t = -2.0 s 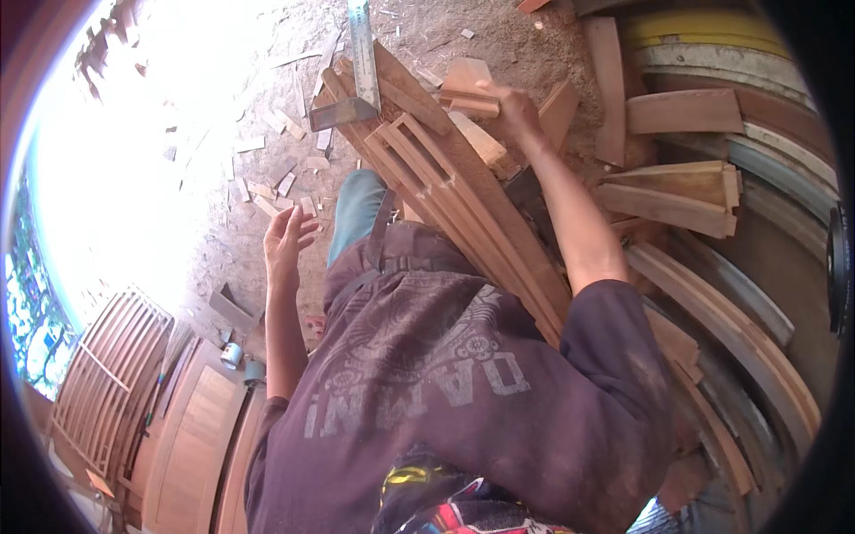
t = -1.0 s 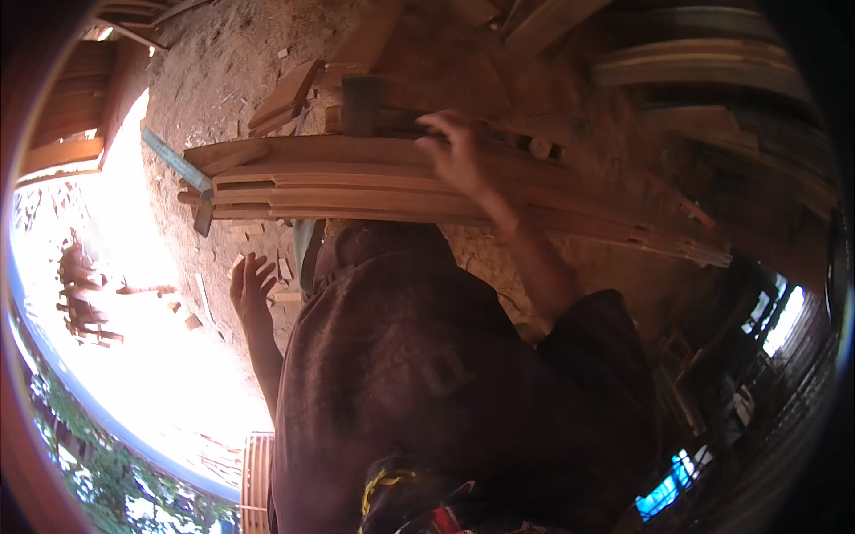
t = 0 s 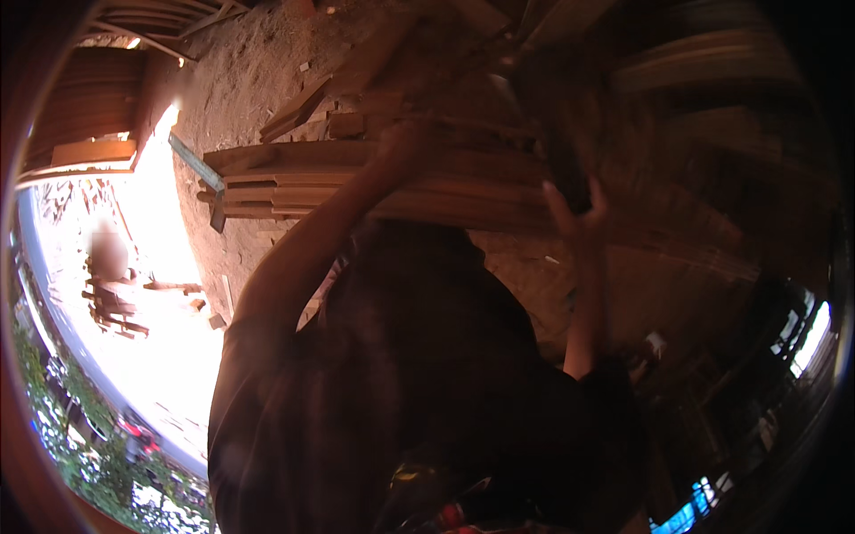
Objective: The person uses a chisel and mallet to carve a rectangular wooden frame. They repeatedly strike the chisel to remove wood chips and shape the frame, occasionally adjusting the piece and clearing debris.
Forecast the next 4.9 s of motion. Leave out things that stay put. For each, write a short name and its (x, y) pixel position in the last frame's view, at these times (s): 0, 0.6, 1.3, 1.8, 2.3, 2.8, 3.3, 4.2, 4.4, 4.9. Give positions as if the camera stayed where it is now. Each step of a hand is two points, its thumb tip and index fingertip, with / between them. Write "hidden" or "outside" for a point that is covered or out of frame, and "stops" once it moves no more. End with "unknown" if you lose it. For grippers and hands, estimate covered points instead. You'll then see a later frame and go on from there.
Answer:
short-handled hammer with dark wedge-shaped steel head: (548, 113) (640, 139) (469, 88) (426, 77) (425, 83) (420, 88) (409, 89) (402, 98) (343, 50) (159, 112)
chisel with frayed wooden handle: hidden hidden (158, 191) (164, 190) (167, 164) (169, 180) (162, 185) (166, 169) (172, 167) (182, 176)
left hand: (439, 143)/(433, 120) (495, 138)/(479, 100) (109, 141)/(126, 148) (127, 130)/(132, 151) (173, 120)/(172, 141) (106, 162)/(111, 141) (145, 135)/(158, 158) (172, 120)/(182, 156) (180, 124)/(185, 150) (192, 143)/(188, 141)
right hand: (542, 186)/(557, 169) (592, 179)/(603, 186) (428, 115)/(458, 125) (394, 121)/(420, 123) (397, 124)/(424, 130) (389, 134)/(416, 133) (380, 135)/(406, 132) (374, 144)/(400, 144) (320, 116)/(343, 114) (169, 176)/(175, 139)

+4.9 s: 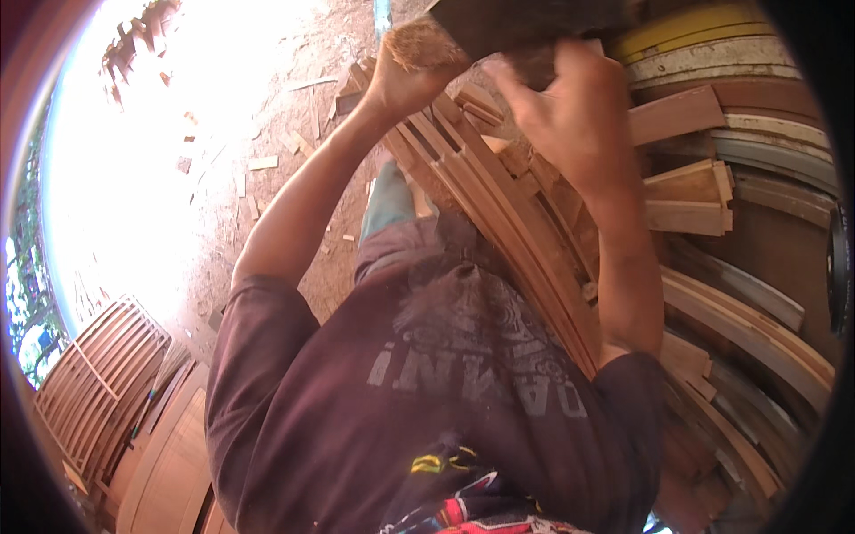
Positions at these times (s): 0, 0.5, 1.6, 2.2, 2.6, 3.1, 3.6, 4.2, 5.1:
short-handled hammer with dark wedge-shaped steel head: (532, 27) (611, 63) (610, 90) (617, 89) (509, 63) (523, 71) (614, 133) (601, 145) (519, 95)
chisel with frayed wooden handle: (423, 56) (445, 54) (453, 69) (458, 71) (444, 79) (439, 99) (440, 86) (447, 87) (452, 128)
left hand: (477, 58)/(463, 47) (495, 52)/(471, 58) (509, 78)/(485, 73) (518, 77)/(495, 71) (505, 81)/(507, 57) (492, 104)/(496, 84) (507, 87)/(469, 93) (513, 85)/(480, 95) (498, 118)/(510, 98)
right hand: (493, 72)/(528, 64) (546, 90)/(566, 88) (556, 124)/(574, 117) (564, 119)/(584, 116) (506, 105)/(539, 109) (508, 132)/(531, 112) (555, 160)/(571, 158) (552, 169)/(565, 160) (504, 150)/(544, 164)

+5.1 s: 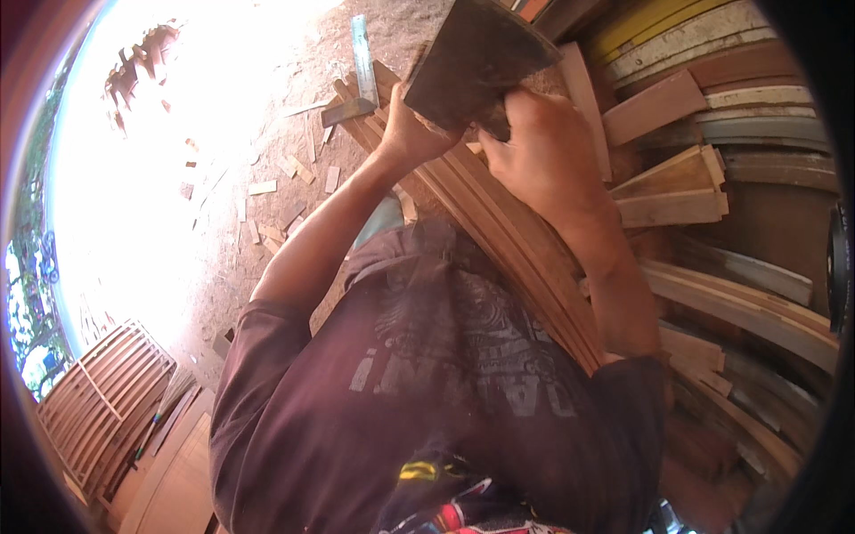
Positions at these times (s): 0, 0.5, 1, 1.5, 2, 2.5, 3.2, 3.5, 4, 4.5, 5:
short-handled hammer with dark wedge-shaped steel head: (478, 67) (503, 69) (593, 135) (587, 107) (508, 13) (594, 41) (491, 80) (548, 165) (552, 194) (556, 190) (544, 235)
chisel with frayed wooden handle: (427, 113) (417, 91) (385, 45) (428, 74) (419, 91) (426, 99) (418, 110) (429, 110) stops
metal try square: (363, 73) (363, 73) (363, 73) (363, 73) (363, 73) (363, 73) (363, 73) (351, 67) (403, 91) (410, 70) (410, 70)
left hand: (468, 98)/(476, 77) (457, 82)/(447, 83) (433, 48)/(418, 61) (467, 82)/(444, 83) (447, 93)/(446, 79) (458, 98)/(452, 93) (447, 115)/(448, 82) (358, 104)/(341, 84) (341, 107)/(369, 88) (431, 161)/(442, 75) (333, 96)/(335, 77)
right hand: (471, 120)/(511, 127) (488, 111)/(506, 100) (541, 160)/(555, 162) (534, 132)/(552, 136) (477, 81)/(507, 82) (485, 99)/(507, 87) (478, 128)/(491, 113) (512, 195)/(524, 197) (517, 213)/(528, 219) (517, 212)/(527, 223) (507, 248)/(520, 247)

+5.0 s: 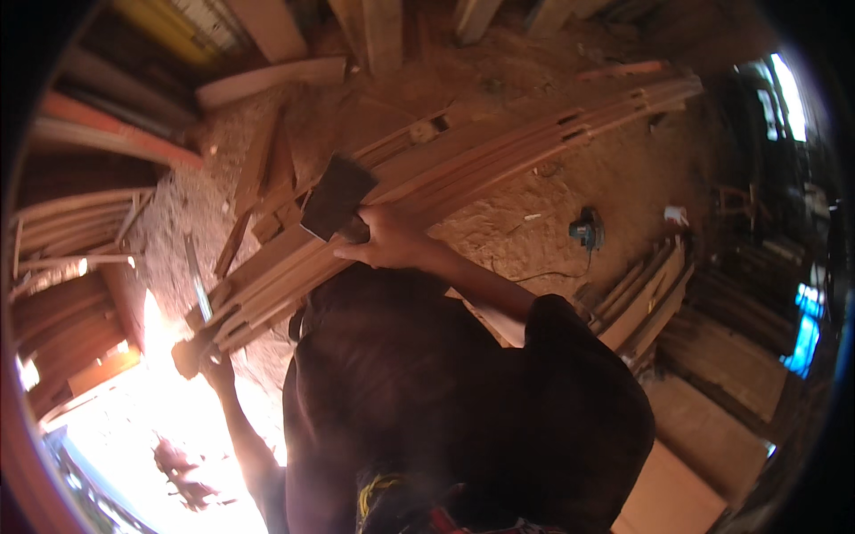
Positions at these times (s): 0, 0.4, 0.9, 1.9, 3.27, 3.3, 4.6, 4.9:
short-handled hammer with dark wedge-shaped steel head: (339, 203) (379, 166) (440, 124) (607, 110) (346, 111) (337, 114) (171, 171) (160, 311)
chisel with frayed wooden handle: (196, 351) (196, 351) (196, 351) (196, 351) (145, 376) (148, 378) (160, 341) (179, 356)
metal try square: (199, 287) (130, 333) (318, 59) hidden hidden hidden hidden hidden
left hand: (222, 344)/(208, 338) (170, 356)/(163, 354) (354, 174)/(343, 150) (323, 271)/(317, 248) (138, 320)/(159, 333) (138, 324)/(158, 331) (160, 294)/(175, 308) (186, 297)/(172, 301)
right hand: (342, 252)/(351, 228) (354, 230)/(373, 220) (374, 188)/(373, 166) (572, 120)/(591, 127) (323, 156)/(333, 141) (314, 159)/(323, 144) (189, 232)/(202, 220) (197, 312)/(190, 285)

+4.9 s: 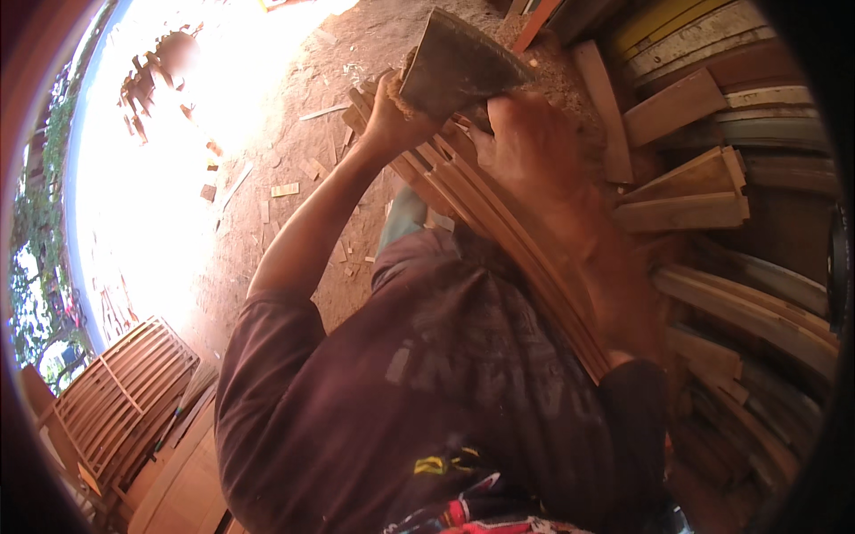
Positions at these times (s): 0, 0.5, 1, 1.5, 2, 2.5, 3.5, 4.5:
short-handled hammer with dark wedge-shaped steel head: (461, 71) (571, 83) (573, 95) (584, 99) (475, 52) (637, 155) (563, 203) (625, 209)
chisel with frayed wooden handle: (405, 96) (407, 71) (420, 79) (431, 80) (404, 91) (495, 160) (487, 175) (501, 188)
left hand: (468, 100)/(458, 79) (467, 63)/(435, 74) (477, 70)/(448, 85) (478, 79)/(453, 82) (442, 69)/(437, 65) (535, 165)/(526, 148) (526, 183)/(520, 157) (526, 211)/(539, 191)
right hand: (471, 129)/(500, 118) (524, 120)/(536, 119) (525, 130)/(538, 126) (532, 129)/(544, 129) (475, 112)/(507, 102) (572, 158)/(579, 169) (538, 209)/(549, 193) (571, 214)/(580, 218)

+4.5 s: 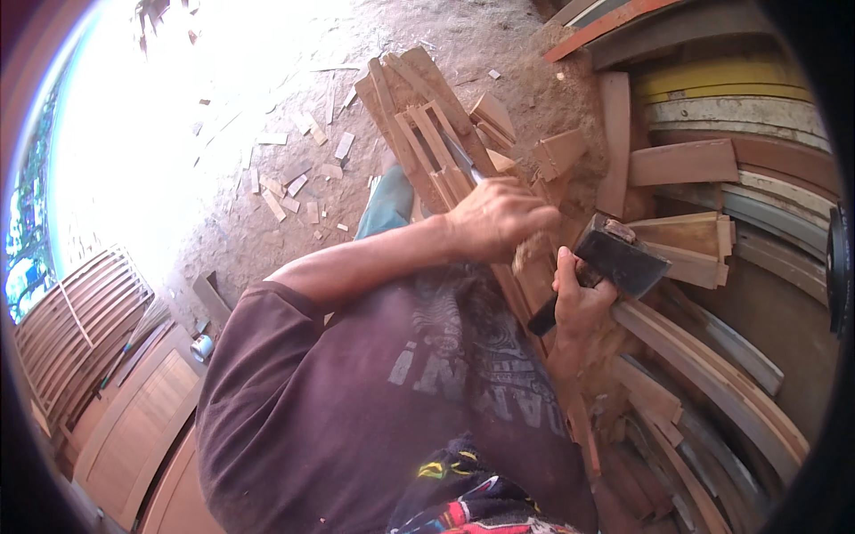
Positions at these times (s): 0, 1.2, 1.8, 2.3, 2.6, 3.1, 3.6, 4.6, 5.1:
short-handled hammer with dark wedge-shaped steel head: (616, 262) (569, 231) (611, 221) (607, 222) (676, 164) (620, 85) (603, 101) (509, 66) (497, 57)
chisel with frayed wooden handle: (508, 216) (497, 196) (445, 49) (449, 52) (445, 57) (436, 44) (439, 55) (429, 58) (424, 70)
left hand: (522, 241)/(542, 227) (521, 194)/(515, 176) (497, 55)/(471, 52) (504, 59)/(477, 62) (488, 67)/(477, 58) (488, 53)/(465, 54) (491, 66)/(467, 62) (488, 71)/(482, 55) (467, 84)/(481, 59)
right hand: (563, 251)/(570, 256) (535, 235)/(553, 216) (559, 216)/(566, 214) (551, 216)/(556, 220) (569, 159)/(579, 162) (551, 114)/(571, 116) (548, 134)/(562, 125) (486, 123)/(519, 117) (488, 117)/(516, 114)

